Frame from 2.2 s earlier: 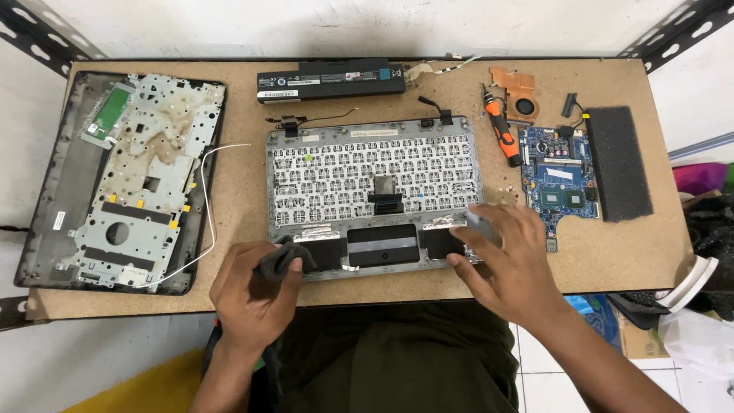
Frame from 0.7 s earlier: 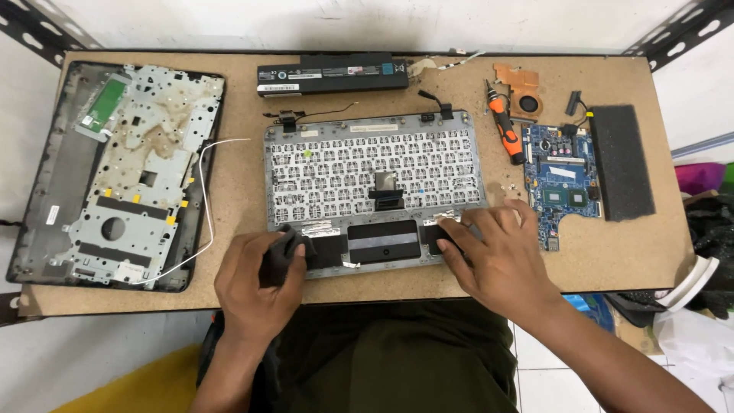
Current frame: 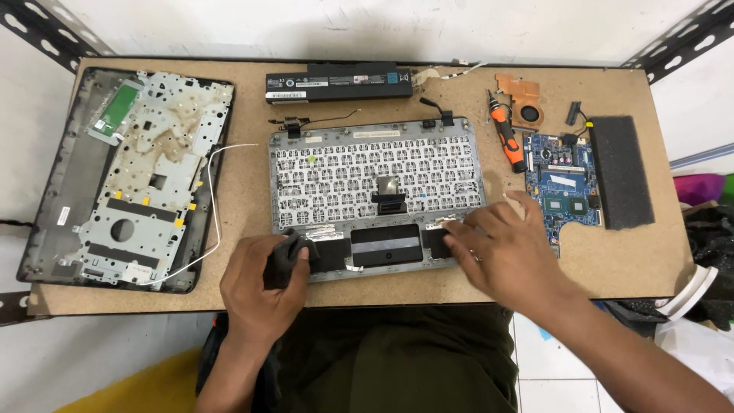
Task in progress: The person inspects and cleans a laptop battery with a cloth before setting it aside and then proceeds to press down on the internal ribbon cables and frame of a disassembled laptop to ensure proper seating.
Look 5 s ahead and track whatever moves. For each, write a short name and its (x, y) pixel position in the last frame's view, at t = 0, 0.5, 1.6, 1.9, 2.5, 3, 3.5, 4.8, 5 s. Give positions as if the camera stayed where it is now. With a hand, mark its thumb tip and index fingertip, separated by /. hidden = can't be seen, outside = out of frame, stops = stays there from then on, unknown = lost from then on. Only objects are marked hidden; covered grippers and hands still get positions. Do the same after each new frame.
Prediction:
right hand: (448, 243)/(445, 228) (444, 224)/(450, 227) (451, 212)/(451, 219) (455, 209)/(453, 217) (453, 206)/(452, 214) (446, 211)/(445, 215) (438, 212)/(449, 210) (442, 206)/(457, 216) (439, 203)/(464, 216)

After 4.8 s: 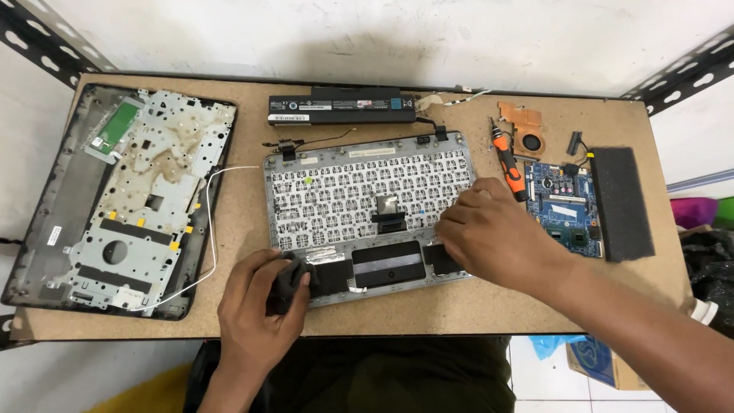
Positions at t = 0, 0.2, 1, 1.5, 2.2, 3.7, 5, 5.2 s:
right hand: (443, 236)/(458, 246) (441, 232)/(465, 247) (438, 233)/(452, 238) (438, 237)/(433, 230) (438, 228)/(434, 233) (440, 229)/(428, 174) (436, 229)/(433, 164) (436, 229)/(434, 164)

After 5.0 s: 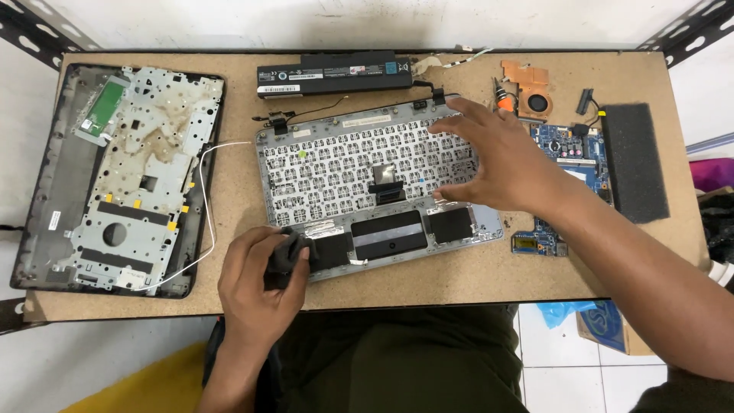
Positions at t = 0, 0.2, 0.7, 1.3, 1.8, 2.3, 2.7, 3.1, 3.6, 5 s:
right hand: (436, 197)/(432, 129) (437, 198)/(432, 129) (440, 198)/(433, 126) (440, 195)/(438, 131) (441, 196)/(437, 134) (438, 196)/(437, 136) (438, 198)/(435, 137) (439, 197)/(439, 137) (440, 199)/(437, 140) (453, 204)/(448, 182)

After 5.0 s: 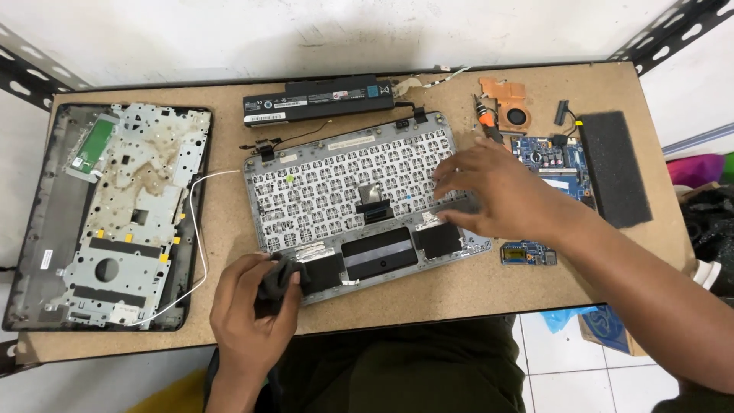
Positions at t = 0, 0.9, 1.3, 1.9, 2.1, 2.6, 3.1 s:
right hand: (439, 220)/(433, 199) (437, 200)/(433, 197) (435, 213)/(439, 206) (434, 214)/(437, 211) (434, 213)/(439, 213) (438, 209)/(444, 197) (441, 212)/(446, 187)

